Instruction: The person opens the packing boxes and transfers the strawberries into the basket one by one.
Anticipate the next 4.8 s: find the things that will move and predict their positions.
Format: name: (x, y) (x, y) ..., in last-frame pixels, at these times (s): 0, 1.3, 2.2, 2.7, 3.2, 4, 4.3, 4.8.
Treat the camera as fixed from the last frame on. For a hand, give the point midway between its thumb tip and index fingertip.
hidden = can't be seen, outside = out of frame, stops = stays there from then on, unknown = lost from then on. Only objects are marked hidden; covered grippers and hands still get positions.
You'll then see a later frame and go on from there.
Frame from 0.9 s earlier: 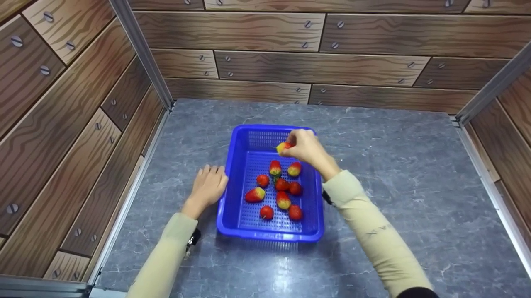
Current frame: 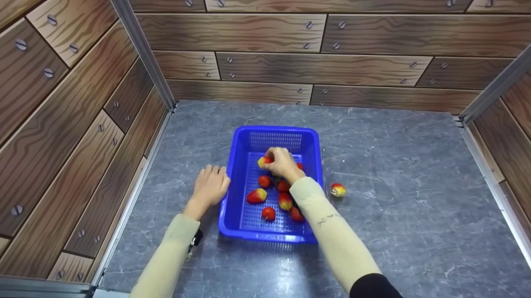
right hand: (272, 167) (273, 169) (283, 141) (316, 133) (338, 158) (341, 193) stops

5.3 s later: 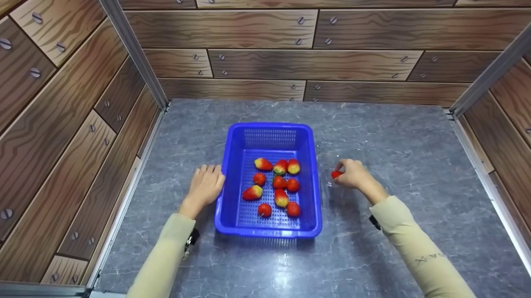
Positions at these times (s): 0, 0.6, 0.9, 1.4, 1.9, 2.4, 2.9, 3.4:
red strawberry with yellow end: (337, 175) (336, 163) (324, 157) (293, 159) (268, 173) (250, 195) (250, 206) (250, 208)
right hand: (342, 179) (341, 168) (328, 163) (297, 164) (275, 179) (262, 199) (260, 208) (261, 208)

